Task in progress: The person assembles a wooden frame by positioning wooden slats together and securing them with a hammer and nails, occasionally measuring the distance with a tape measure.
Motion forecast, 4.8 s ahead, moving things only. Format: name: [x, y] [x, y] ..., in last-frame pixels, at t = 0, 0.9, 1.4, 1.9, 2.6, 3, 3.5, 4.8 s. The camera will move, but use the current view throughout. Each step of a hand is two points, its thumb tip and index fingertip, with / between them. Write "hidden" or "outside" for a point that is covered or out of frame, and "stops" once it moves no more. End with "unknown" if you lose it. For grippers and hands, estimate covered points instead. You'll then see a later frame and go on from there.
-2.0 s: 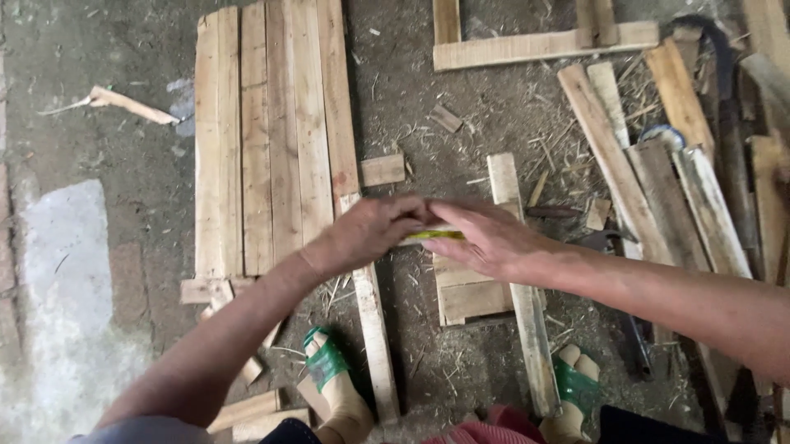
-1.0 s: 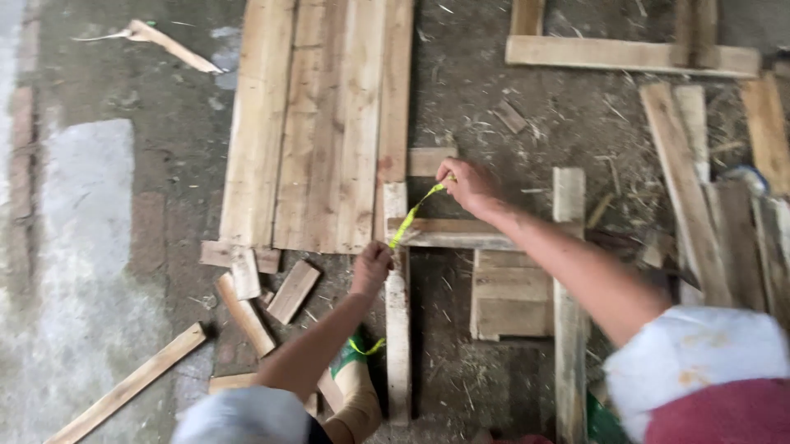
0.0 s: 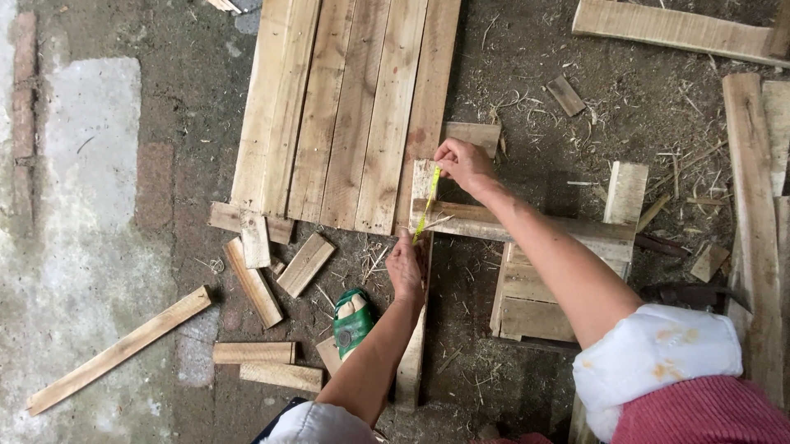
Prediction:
yellow tape measure: [430, 203] [431, 209] [431, 210] [433, 192] [506, 190] [603, 205] [631, 213] [622, 201]
left hand: [414, 232]/[423, 240] [428, 234]/[429, 236] [427, 234]/[421, 226] [428, 239]/[434, 203] [483, 244]/[491, 207] [573, 265]/[589, 225] [603, 285]/[615, 234] [589, 257]/[598, 219]
right hand: [439, 165]/[436, 160] [433, 163]/[436, 160] [433, 163]/[436, 159] [434, 163]/[436, 160] [504, 160]/[511, 154] [605, 177]/[612, 172] [631, 167]/[633, 165] [616, 174]/[625, 167]

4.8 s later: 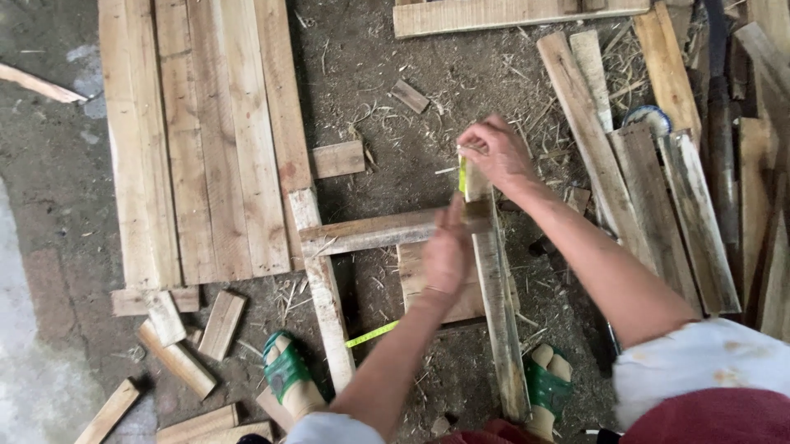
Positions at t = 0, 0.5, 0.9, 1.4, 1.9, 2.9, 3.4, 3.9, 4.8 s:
yellow tape measure: [463, 179] [280, 317] [223, 359] stops
claw hammer with black handle: [595, 321] [595, 321] [595, 321] [595, 321] [595, 321] [595, 321] [595, 321] [592, 290] [543, 238]
left hand: [455, 236]/[454, 200] [226, 286]/[215, 280] [471, 247]/[469, 199] [470, 238]/[468, 196] [471, 238]/[469, 197] [479, 234]/[471, 200] [472, 234]/[475, 199] [471, 238]/[462, 201] [454, 235]/[459, 201]
right hand: [463, 153]/[466, 145] [470, 237]/[473, 194] [485, 166]/[485, 134] [474, 171]/[471, 142] [477, 174]/[474, 146] [502, 338]/[527, 294] [492, 345]/[509, 287] [576, 310]/[603, 290] [533, 278]/[545, 257]

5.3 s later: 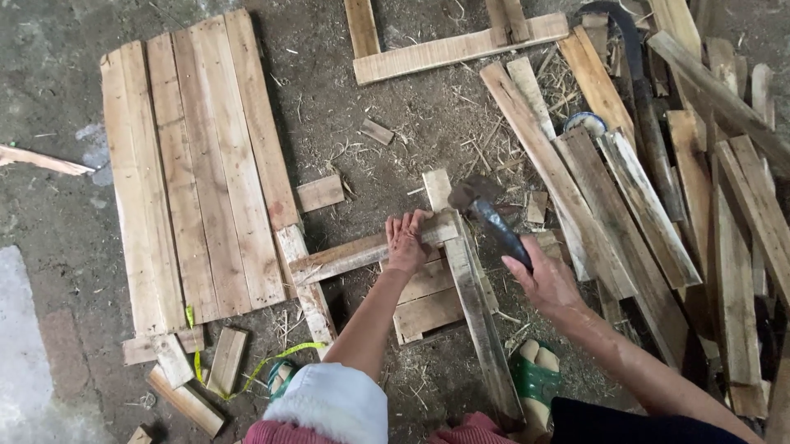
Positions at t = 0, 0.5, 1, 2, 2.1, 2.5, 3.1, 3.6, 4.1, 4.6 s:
claw hammer with black handle: [494, 222] [559, 282] [571, 283] stops
round blue tin of nails: [584, 126] [584, 126] [584, 126] [583, 139] [559, 175] [572, 307] [556, 325] stops
small metal nail: hidden hidden hidden hidden hidden hidden hidden hidden [516, 252] [444, 222]
right hand: [504, 264]/[511, 249] [562, 299]/[574, 292] [602, 122]/[606, 130] [616, 134]/[610, 138] [590, 173]/[589, 169] [588, 306]/[587, 301] [550, 325]/[555, 322] [542, 327]/[554, 323] [515, 265]/[517, 249] [450, 227]/[449, 221]

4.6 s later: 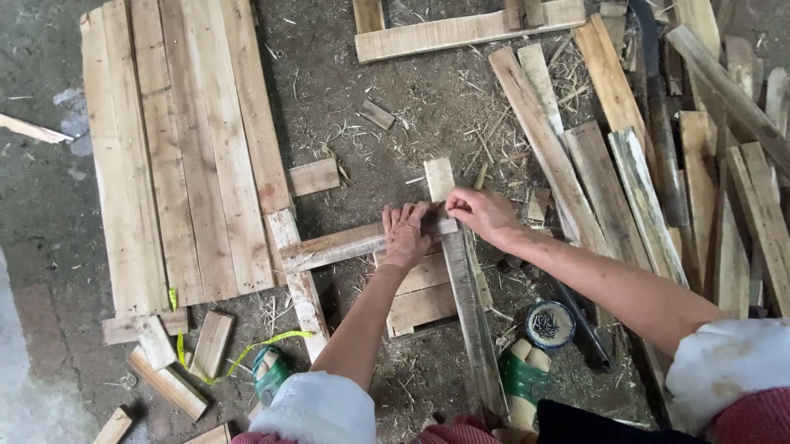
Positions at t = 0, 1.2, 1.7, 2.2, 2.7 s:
left hand: [433, 238]/[432, 209] [446, 220]/[440, 219] stops
right hand: [451, 218]/[451, 212] [449, 217]/[448, 205] [449, 322]/[477, 262] [460, 320]/[477, 263] [495, 301]/[513, 256]

